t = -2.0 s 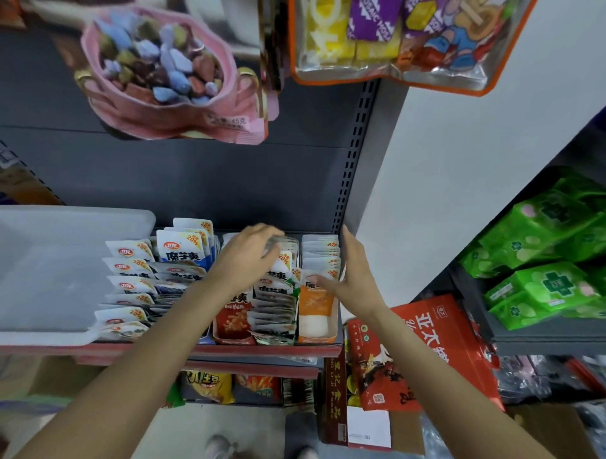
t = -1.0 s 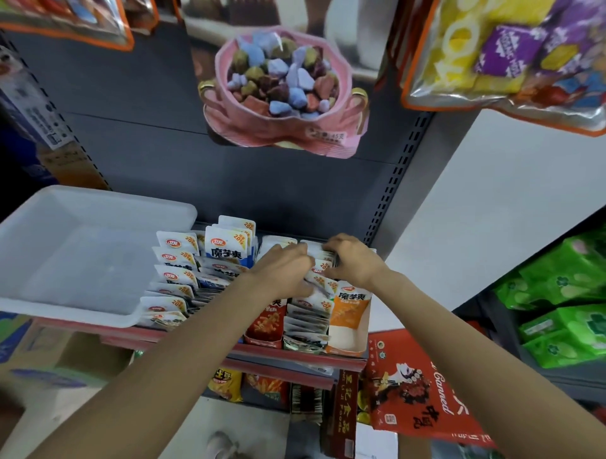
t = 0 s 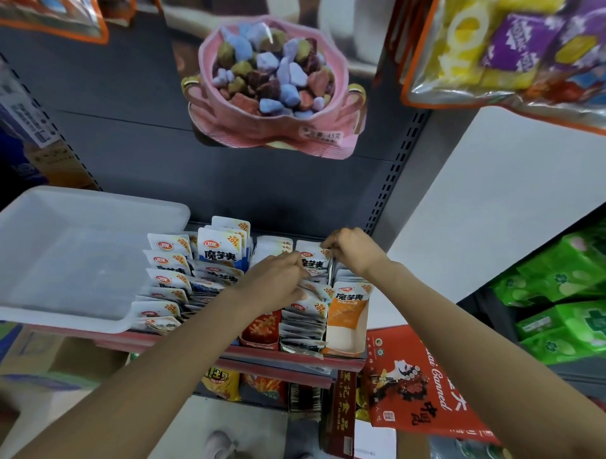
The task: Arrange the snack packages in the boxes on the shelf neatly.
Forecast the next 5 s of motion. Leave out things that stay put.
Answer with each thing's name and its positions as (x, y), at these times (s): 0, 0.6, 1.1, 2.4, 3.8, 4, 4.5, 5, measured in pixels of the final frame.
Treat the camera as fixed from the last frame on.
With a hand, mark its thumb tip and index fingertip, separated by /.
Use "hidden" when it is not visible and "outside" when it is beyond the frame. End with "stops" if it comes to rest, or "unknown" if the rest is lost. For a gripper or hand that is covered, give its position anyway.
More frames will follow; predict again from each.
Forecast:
left hand: (309, 288)/(315, 266) (306, 289)/(319, 272) (307, 288)/(312, 273) (301, 292)/(302, 279) (293, 290)/(305, 280) (294, 290)/(305, 281) (291, 291)/(308, 272) (289, 299)/(308, 288)
right hand: (335, 247)/(323, 249) (325, 251)/(323, 254) (318, 255)/(317, 251) (320, 258)/(318, 245) (319, 275)/(318, 268) (318, 284)/(316, 276) (320, 272)/(315, 275) (332, 264)/(322, 269)

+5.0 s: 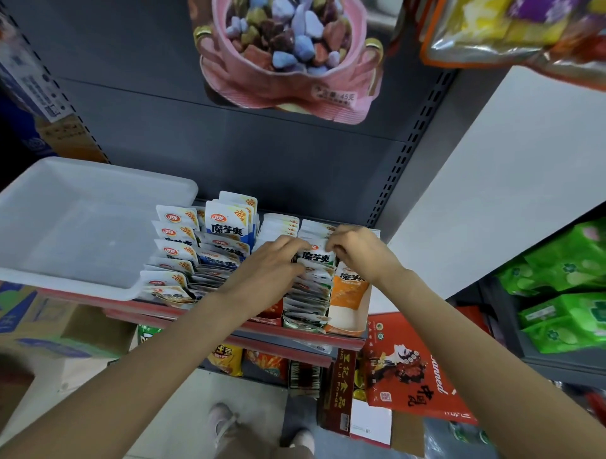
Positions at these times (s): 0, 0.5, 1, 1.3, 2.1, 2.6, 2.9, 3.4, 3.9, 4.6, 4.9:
left hand: (293, 275)/(313, 265) (292, 277)/(307, 274) (298, 268)/(305, 265) (288, 262)/(295, 252) (280, 282)/(294, 279) (306, 271)/(311, 258) (308, 336)/(316, 289) (301, 319)/(293, 260) (304, 289)/(297, 248) (327, 268)/(316, 235) (333, 255)/(327, 223)
right hand: (337, 243)/(327, 248) (319, 265)/(316, 259) (331, 265)/(321, 259) (324, 258)/(314, 257) (334, 261)/(332, 265) (328, 277)/(320, 266) (328, 276)/(318, 261) (338, 282)/(319, 253) (337, 316)/(330, 268) (355, 252)/(352, 218) (340, 251)/(352, 221)

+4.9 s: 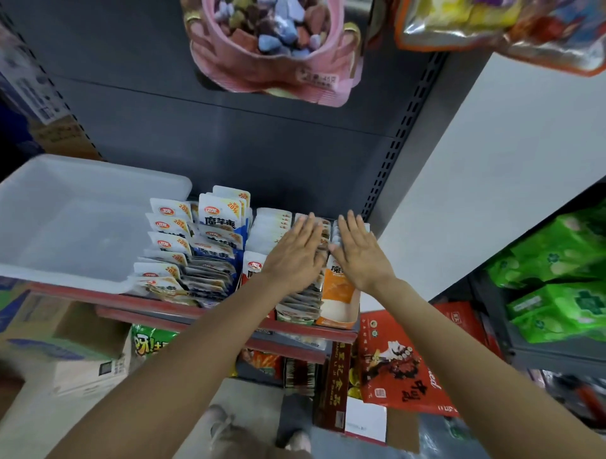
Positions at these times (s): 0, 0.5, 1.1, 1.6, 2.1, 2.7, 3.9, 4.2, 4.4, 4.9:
left hand: (324, 247)/(318, 217) (313, 249)/(310, 214) (324, 277)/(305, 227) (296, 291)/(291, 250) (296, 275)/(293, 236) (307, 236)/(304, 214) (286, 254)/(288, 245) (315, 305)/(292, 241) (307, 312)/(289, 242) (316, 313)/(300, 234)
right hand: (331, 243)/(342, 215) (336, 236)/(339, 210) (330, 240)/(317, 213) (313, 279)/(307, 247) (306, 298)/(307, 242) (321, 214)/(309, 213) (323, 240)/(315, 234) (311, 248)/(310, 244) (315, 242)/(308, 245) (318, 233)/(311, 223)

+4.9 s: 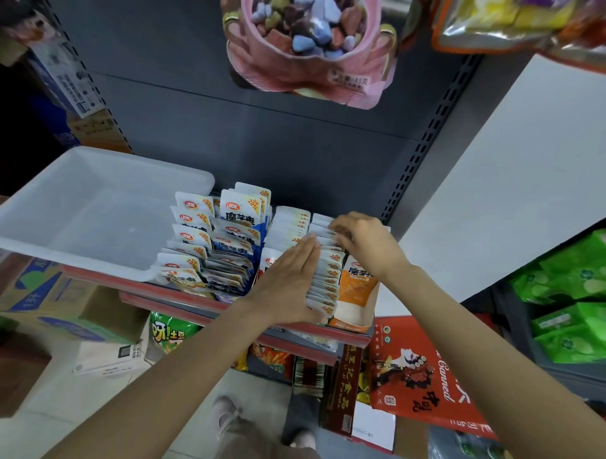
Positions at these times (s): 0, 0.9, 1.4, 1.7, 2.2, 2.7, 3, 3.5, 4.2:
left hand: (332, 314)/(320, 234) (343, 280)/(316, 228) (321, 243)/(318, 217) (316, 242)/(320, 220) (293, 258)/(303, 235) (282, 229)/(284, 199) (273, 225)/(284, 204) (276, 224)/(291, 201) (281, 236)/(289, 212)
right hand: (337, 235)/(331, 224) (339, 216)/(332, 206) (351, 234)/(337, 204) (345, 243)/(335, 214) (327, 256)/(326, 232) (308, 224)/(303, 204) (315, 217)/(304, 205) (316, 212)/(306, 208) (292, 222)/(297, 220)

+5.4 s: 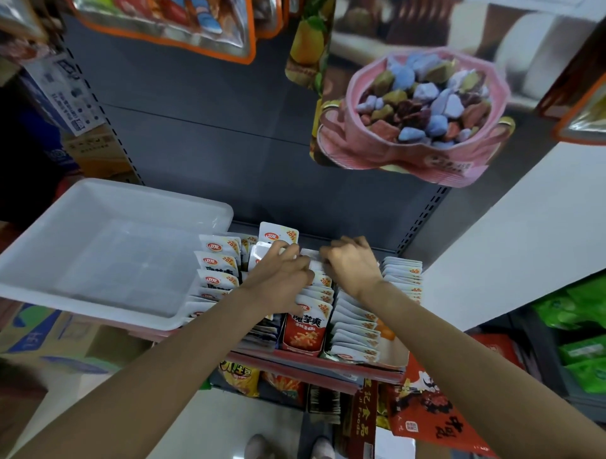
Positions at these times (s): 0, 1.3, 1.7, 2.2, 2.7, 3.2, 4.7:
left hand: (310, 308)/(310, 279) (317, 304)/(323, 278) (311, 304)/(321, 261) (310, 312)/(314, 276) (309, 302)/(317, 268) (303, 292)/(316, 263) (311, 293)/(330, 227)
right hand: (330, 261)/(329, 258) (333, 256)/(323, 254) (332, 252)/(327, 253) (333, 251)/(327, 254) (333, 252)/(329, 255) (334, 252)/(330, 257) (323, 294)/(343, 242)

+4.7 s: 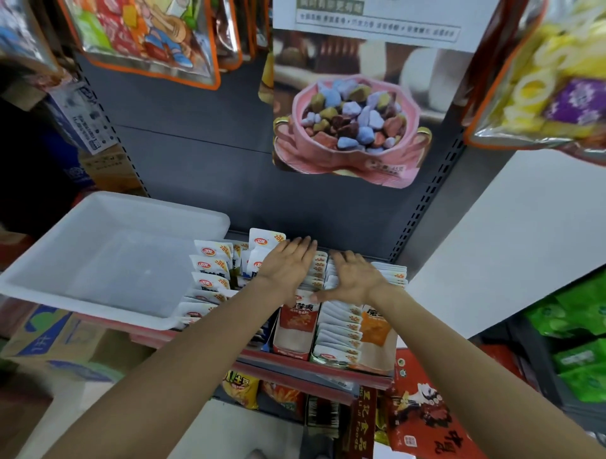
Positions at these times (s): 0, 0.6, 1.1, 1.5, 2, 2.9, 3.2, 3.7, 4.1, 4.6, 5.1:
row of red-and-white snack packets: (303, 298) (304, 300) (302, 301) (299, 303) (299, 303) (299, 303) (299, 303) (299, 303) (299, 303) (296, 298) (291, 296)
row of blue-and-white snack packets: (256, 284) (256, 284) (256, 284) (259, 292) (254, 292) (258, 292) (259, 296) (259, 294) stops
left hand: (298, 296)/(317, 234) (300, 287)/(322, 235) (307, 293)/(332, 248) (281, 273)/(296, 243) (256, 285)/(250, 275) (259, 278)/(256, 272) (256, 281)/(253, 263) (256, 287)/(256, 261) (254, 286)/(260, 263) (263, 283)/(269, 256) (255, 288)/(268, 267)
right hand: (308, 296)/(330, 248) (313, 303)/(332, 246) (346, 281)/(358, 250) (321, 267)/(317, 241) (276, 257)/(265, 255) (283, 248)/(276, 239) (277, 253)/(270, 253) (292, 247)/(279, 245) (284, 246)/(280, 239) (283, 312)/(282, 240) (289, 273)/(285, 229)

